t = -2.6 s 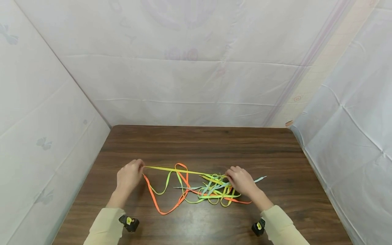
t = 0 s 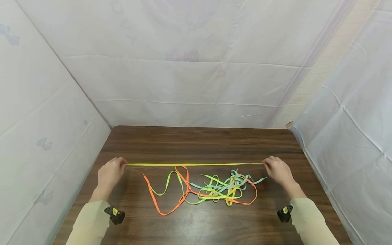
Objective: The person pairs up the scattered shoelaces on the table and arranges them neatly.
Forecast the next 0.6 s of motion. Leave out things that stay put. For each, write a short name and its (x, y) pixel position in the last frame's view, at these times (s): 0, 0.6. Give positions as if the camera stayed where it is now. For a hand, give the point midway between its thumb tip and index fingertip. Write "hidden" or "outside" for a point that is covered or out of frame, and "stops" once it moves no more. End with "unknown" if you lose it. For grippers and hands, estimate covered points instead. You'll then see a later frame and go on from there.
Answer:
yellow shoelace: (195, 165) (197, 157)
left hand: (119, 165) (123, 158)
right hand: (260, 165) (260, 155)

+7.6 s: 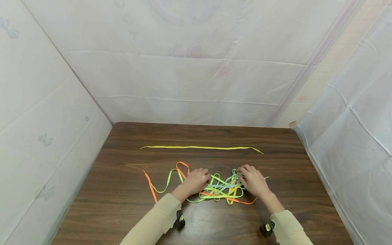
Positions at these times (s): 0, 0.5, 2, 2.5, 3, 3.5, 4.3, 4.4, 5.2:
yellow shoelace: (232, 190) (232, 190) (215, 182) (207, 180) (203, 180) (202, 178) (207, 177) (208, 177) (212, 174)
left hand: (203, 183) (201, 181) (174, 172) (172, 172) (171, 172) (168, 173) (162, 175) (161, 175) (149, 175)
right hand: (233, 175) (230, 177) (210, 182) (201, 181) (198, 182) (198, 179) (205, 179) (206, 178) (219, 176)

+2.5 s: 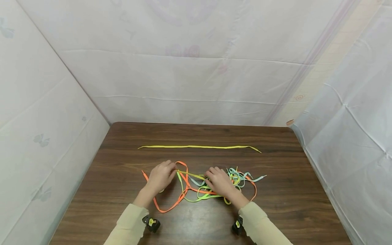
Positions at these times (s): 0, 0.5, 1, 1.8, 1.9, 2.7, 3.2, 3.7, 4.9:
yellow shoelace: (206, 179) (202, 179) (201, 177) (206, 176) (207, 176) (211, 173) (209, 173) (205, 174) (196, 172)
left hand: (171, 172) (170, 172) (167, 172) (161, 174) (160, 174) (148, 175) (140, 174) (133, 174) (118, 169)
right hand: (200, 180) (197, 181) (197, 179) (204, 178) (205, 178) (217, 175) (225, 175) (232, 177) (244, 178)

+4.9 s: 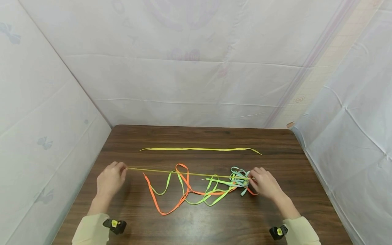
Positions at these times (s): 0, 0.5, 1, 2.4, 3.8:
yellow shoelace: (197, 174) (192, 172) (191, 172) (196, 163) (197, 150)
left hand: (119, 171) (112, 169) (110, 170) (117, 163) (125, 146)
right hand: (245, 180) (250, 179) (257, 177) (262, 164) (256, 147)

